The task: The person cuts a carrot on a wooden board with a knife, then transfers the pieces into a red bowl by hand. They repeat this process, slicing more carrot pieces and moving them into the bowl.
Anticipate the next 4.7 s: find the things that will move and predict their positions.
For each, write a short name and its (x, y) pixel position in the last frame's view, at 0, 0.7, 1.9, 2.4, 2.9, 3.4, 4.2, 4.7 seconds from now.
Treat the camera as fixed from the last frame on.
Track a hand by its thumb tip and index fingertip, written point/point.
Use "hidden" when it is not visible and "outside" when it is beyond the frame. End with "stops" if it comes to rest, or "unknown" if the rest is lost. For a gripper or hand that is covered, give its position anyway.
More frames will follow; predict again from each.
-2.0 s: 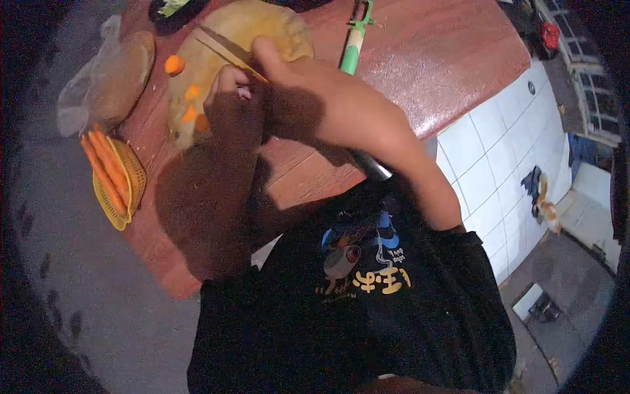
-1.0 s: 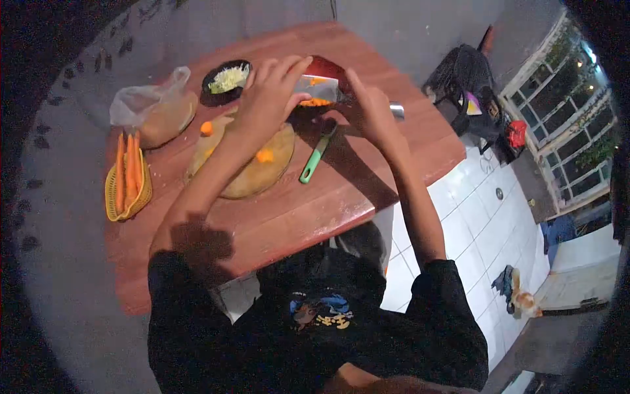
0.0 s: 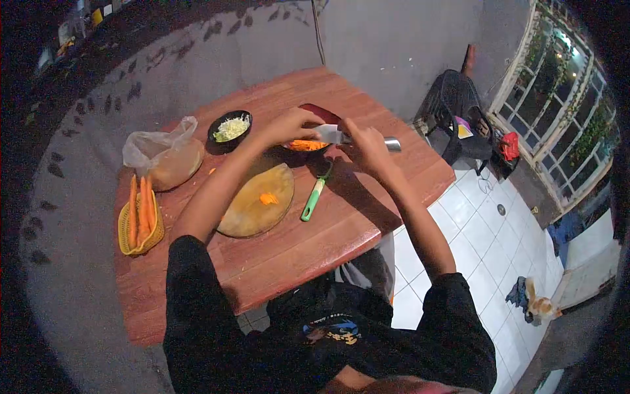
steel kitchen knife: (338, 135) (362, 159) (365, 127) (361, 133) (362, 134) (365, 132) stops
small clump of cut carrot strips: (269, 199) (269, 199) (266, 210) (270, 223) (272, 225) (271, 200) (306, 113) (307, 116)
left hand: (317, 134)/(323, 125) (298, 128)/(311, 123) (269, 231)/(267, 207) (271, 233)/(266, 220) (273, 231)/(268, 222) (271, 201)/(269, 196) (311, 116)/(312, 123) (307, 120)/(312, 116)
right hand: (338, 152)/(344, 125) (377, 173)/(378, 153) (373, 120)/(370, 126) (368, 124)/(365, 131) (368, 124)/(365, 131) (368, 124)/(366, 124) stops

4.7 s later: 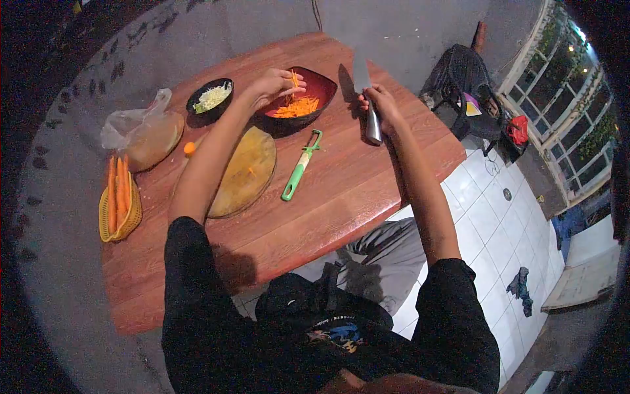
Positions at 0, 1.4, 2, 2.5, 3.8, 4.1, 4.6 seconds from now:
steel kitchen knife: (365, 92) (346, 90) (363, 104) stops
left hand: (293, 83)/(300, 79) (297, 88)/(296, 90) (296, 91)/(294, 79) (285, 84)/(281, 70) (296, 73)/(296, 75) stops
right hand: (365, 87)/(365, 88) (349, 96)/(354, 93) (335, 69)/(332, 59) (301, 85)/(295, 75) (302, 76)/(304, 72) stops

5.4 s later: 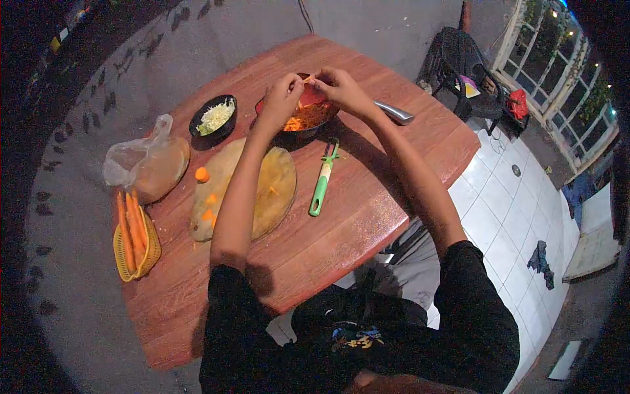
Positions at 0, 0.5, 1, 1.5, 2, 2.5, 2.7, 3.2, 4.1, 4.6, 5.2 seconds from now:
left hand: (302, 82)/(301, 85) (297, 77)/(296, 80) (307, 81)/(305, 84) (304, 80)/(304, 82) (306, 78)/(305, 79) (311, 83)/(308, 83) (310, 84)/(308, 82) (309, 83)/(306, 83) (305, 76)/(301, 77) (308, 79)/(300, 74) (306, 80)/(292, 68)
right hand: (310, 80)/(313, 81) (311, 80)/(311, 80) (312, 78)/(311, 78) (310, 77)/(308, 77) (311, 75)/(309, 76) (315, 75)/(314, 78) (314, 74)/(314, 79) (327, 61)/(323, 65) (314, 73)/(310, 70) (315, 75)/(313, 74) (312, 81)/(313, 77)

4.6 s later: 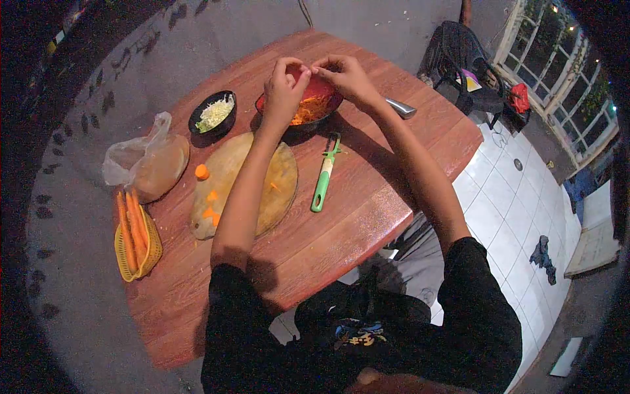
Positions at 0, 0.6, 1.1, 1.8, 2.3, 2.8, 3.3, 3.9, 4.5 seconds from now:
small clump of cut carrot strips: (310, 69) (307, 73) (309, 74) (311, 76) (312, 77) (307, 77) (285, 97) (295, 90) (298, 81)
left hand: (307, 73)/(300, 69) (305, 74)/(291, 62) (304, 71)/(289, 63) (307, 73)/(291, 63) (307, 74)/(292, 63) (301, 72)/(288, 66) (283, 74)/(286, 76) (276, 60)/(291, 54) (291, 65)/(289, 55)
right hand: (315, 69)/(313, 68) (312, 75)/(313, 71) (312, 74)/(314, 68) (311, 77)/(313, 72) (313, 79)/(312, 74) (312, 76)/(313, 70) (315, 84)/(310, 71) (296, 95)/(300, 88) (306, 76)/(304, 77)

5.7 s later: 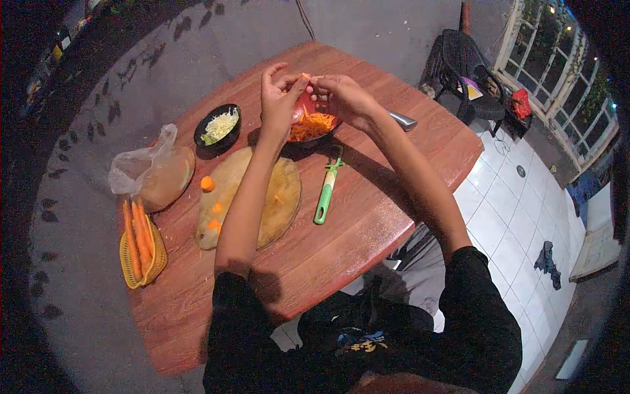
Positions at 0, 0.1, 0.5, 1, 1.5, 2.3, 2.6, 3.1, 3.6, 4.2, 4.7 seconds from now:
small clump of cut carrot strips: (306, 77) (306, 77) (306, 77) (303, 82) (304, 88) (312, 81) (310, 82) (292, 106) (302, 100) (310, 81) (316, 76)
left hand: (306, 78)/(287, 65) (306, 79)/(287, 66) (305, 80)/(284, 66) (306, 83)/(282, 68) (303, 84)/(285, 74) (308, 83)/(295, 67) (308, 84)/(297, 68) (280, 78)/(289, 75) (281, 74)/(297, 69) (303, 77)/(294, 66) (308, 79)/(296, 66)
right hand: (315, 79)/(305, 83) (315, 79)/(305, 83) (314, 81)/(305, 86) (309, 84)/(305, 77) (319, 76)/(320, 70) (316, 81)/(315, 78) (316, 82)/(315, 78) (312, 90)/(313, 83) (305, 106)/(303, 97) (316, 80)/(314, 80) (319, 76)/(319, 72)

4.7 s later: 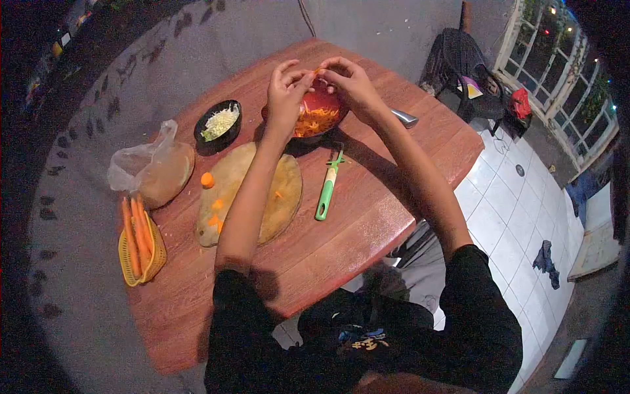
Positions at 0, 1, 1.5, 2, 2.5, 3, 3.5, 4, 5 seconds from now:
right hand: (321, 72)/(321, 69) (321, 71)/(318, 75) (324, 69)/(322, 74) (318, 78)/(316, 75) (316, 82)/(314, 82) (319, 81)/(317, 75) (321, 77)/(319, 71) (320, 78)/(319, 78) (317, 86)/(320, 81)

